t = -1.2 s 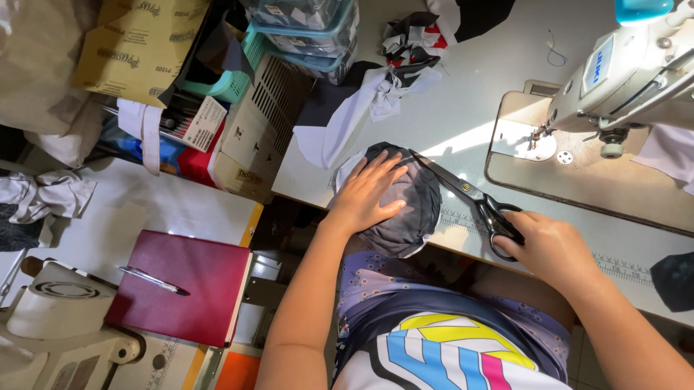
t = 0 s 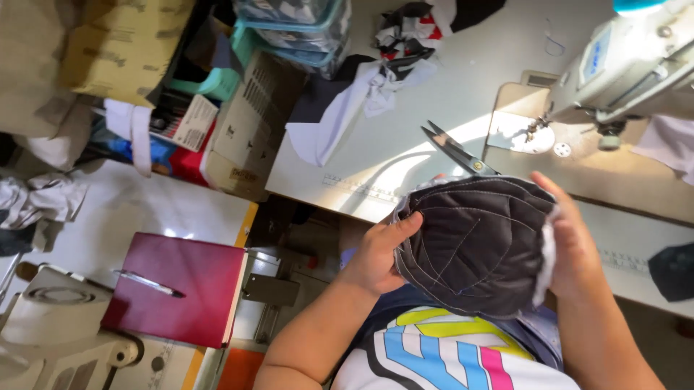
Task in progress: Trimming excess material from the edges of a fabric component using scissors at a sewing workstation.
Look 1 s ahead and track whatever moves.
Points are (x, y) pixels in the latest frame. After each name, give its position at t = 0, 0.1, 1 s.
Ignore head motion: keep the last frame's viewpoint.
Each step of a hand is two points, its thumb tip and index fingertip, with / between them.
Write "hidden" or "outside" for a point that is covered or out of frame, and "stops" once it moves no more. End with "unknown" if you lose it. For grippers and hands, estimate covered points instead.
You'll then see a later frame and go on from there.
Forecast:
dark quilted fabric piece: (477, 247) (484, 247) (430, 200)
left hand: (417, 217)/(445, 222) (432, 212)/(452, 176) (420, 171)/(399, 132)
right hand: (563, 225)/(534, 178) (593, 234)/(500, 218) (512, 213)/(523, 183)

